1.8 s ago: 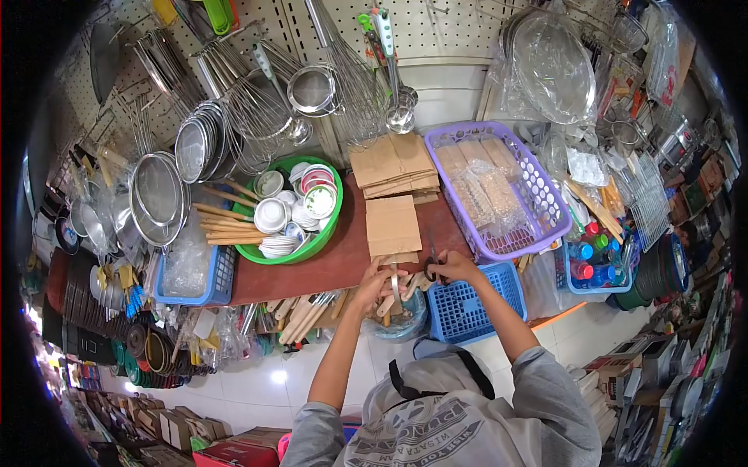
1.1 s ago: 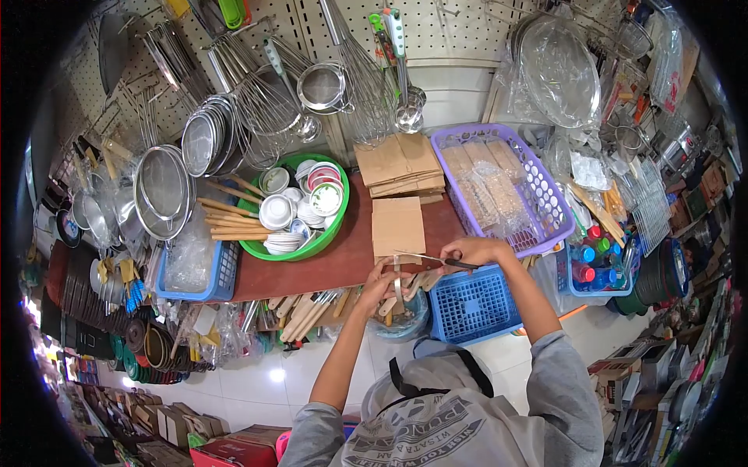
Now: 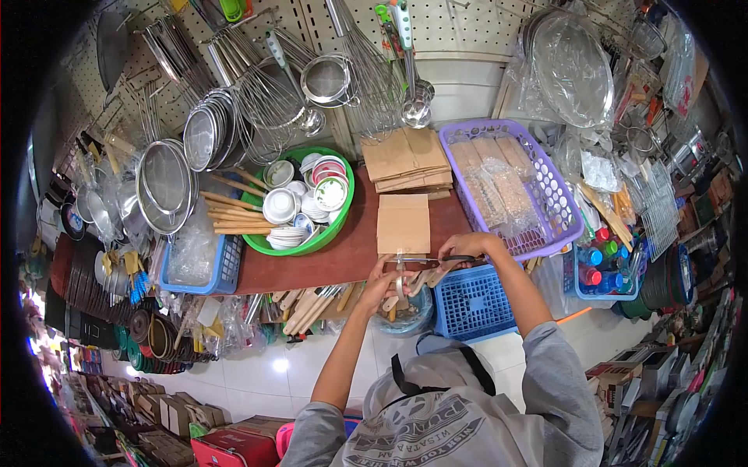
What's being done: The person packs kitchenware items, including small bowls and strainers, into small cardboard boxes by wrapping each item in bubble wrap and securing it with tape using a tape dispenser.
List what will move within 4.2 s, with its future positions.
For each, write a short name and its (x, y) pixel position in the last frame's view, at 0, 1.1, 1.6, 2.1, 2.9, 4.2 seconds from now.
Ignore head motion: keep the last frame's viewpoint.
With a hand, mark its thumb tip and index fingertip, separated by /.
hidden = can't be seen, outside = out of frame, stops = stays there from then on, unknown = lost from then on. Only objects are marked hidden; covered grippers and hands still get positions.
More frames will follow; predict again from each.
black-handled scissors: (442, 259) (448, 240) (441, 230) (454, 227) stops
clear tape roll: (400, 286) (362, 253) (358, 246) stops
small cardboard box: (403, 226) (403, 226) (403, 226) (404, 222) (402, 216) (418, 209)
left hand: (400, 270)/(395, 255) (373, 255)/(364, 246) (371, 254)/(369, 245) (382, 247)/(384, 212) (378, 221)/(371, 213) (403, 219)/(381, 196)
right hand: (439, 272)/(447, 270) (438, 252)/(457, 258) (434, 255)/(447, 233) (426, 243)/(434, 208) (418, 203)/(428, 181) (432, 204)/(428, 192)

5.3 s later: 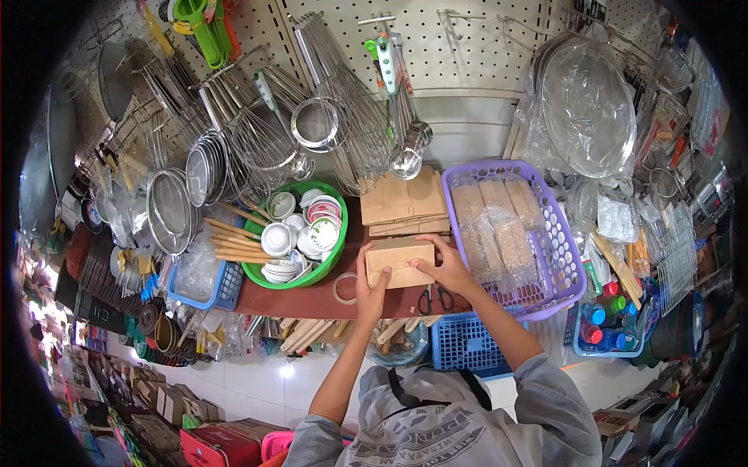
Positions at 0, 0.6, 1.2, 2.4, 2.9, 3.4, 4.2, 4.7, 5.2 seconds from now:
small cardboard box: (400, 263) (399, 263) (398, 265) (397, 271) (386, 271) (393, 275) (393, 274) (391, 271) (405, 266)
left hand: (388, 269)/(370, 245) (388, 270)/(371, 247) (395, 272)/(369, 247) (379, 287)/(367, 258) (374, 310)/(371, 271) (374, 306)/(385, 280) (387, 301)/(372, 272) (376, 292)/(370, 277) (312, 266)/(312, 257)
right hand: (414, 264)/(418, 240) (413, 264)/(419, 240) (412, 265)/(417, 240) (409, 272)/(410, 246) (394, 277)/(410, 242) (399, 299)/(409, 262) (402, 293)/(406, 266) (406, 269)/(407, 263) (343, 257)/(340, 250)

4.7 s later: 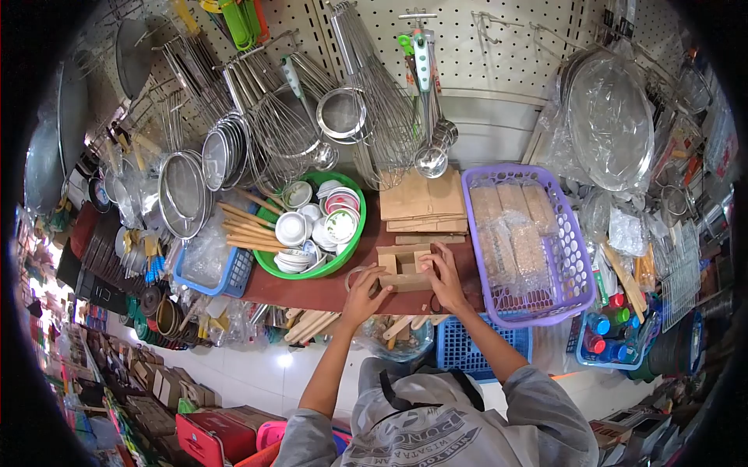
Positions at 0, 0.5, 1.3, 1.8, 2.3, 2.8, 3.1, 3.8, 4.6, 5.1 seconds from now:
small green-patterned bowl: (341, 225) (341, 225) (337, 222) (322, 226) (314, 237) (314, 240) (313, 242) hidden hidden hidden
small red-patterned bowl: hidden hidden hidden (318, 210) (318, 210) (332, 217) (326, 215) (304, 233) stops
left hand: (391, 288)/(386, 273) (329, 258)/(330, 249) (314, 227)/(319, 212) (296, 224)/(317, 214) (289, 226)/(309, 216) (289, 228)/(309, 218) (287, 229)/(308, 221) (293, 228)/(313, 219) (298, 231)/(308, 226) (299, 232)/(309, 224)
right hand: (423, 267)/(424, 261) (362, 251)/(360, 243) (334, 244)/(333, 236) (313, 244)/(308, 235) (332, 231)/(328, 220) (336, 247)/(338, 234) (334, 239)/(335, 230) (315, 255)/(309, 248) (332, 246)/(335, 230) (335, 246)/(339, 236)

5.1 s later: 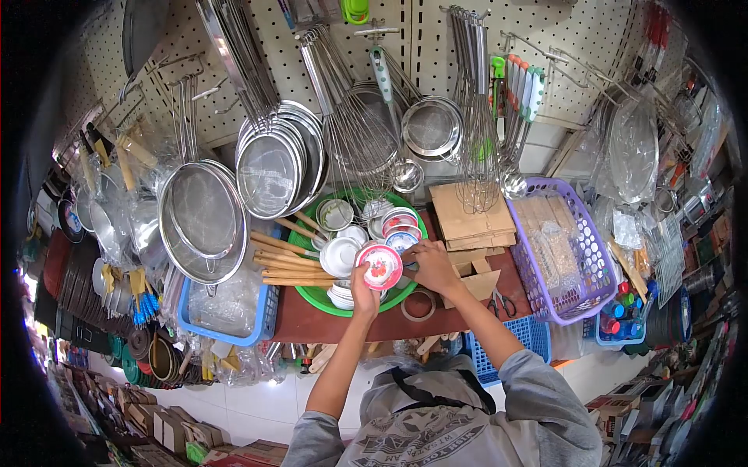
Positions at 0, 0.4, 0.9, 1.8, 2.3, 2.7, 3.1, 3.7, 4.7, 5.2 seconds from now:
small cardboard box: (473, 278) (473, 278) (473, 278) (473, 278) (473, 278) (483, 278) (485, 282) (491, 293) (482, 298) (482, 291)
small blue-patterned bowl: (401, 244) (402, 247) (408, 248) (389, 267) (400, 269) (459, 274) (468, 287) (478, 295) (458, 311) (459, 307)
left hand: (364, 262)/(371, 251) (363, 262)/(378, 251) (363, 260)/(381, 249) (384, 269)/(386, 251) (391, 266)/(394, 252) (449, 268)/(453, 258) (461, 282)/(462, 272) (470, 288)/(471, 277) (452, 300)/(451, 286) (454, 296)/(444, 280)
right hand: (403, 273)/(404, 261) (414, 252)/(412, 248) (424, 263)/(422, 253) (401, 297)/(390, 288) (447, 264)/(443, 256) (485, 283)/(483, 278) (484, 294)/(483, 281) (495, 295)/(494, 278) (499, 300)/(501, 272) (495, 304)/(493, 269)

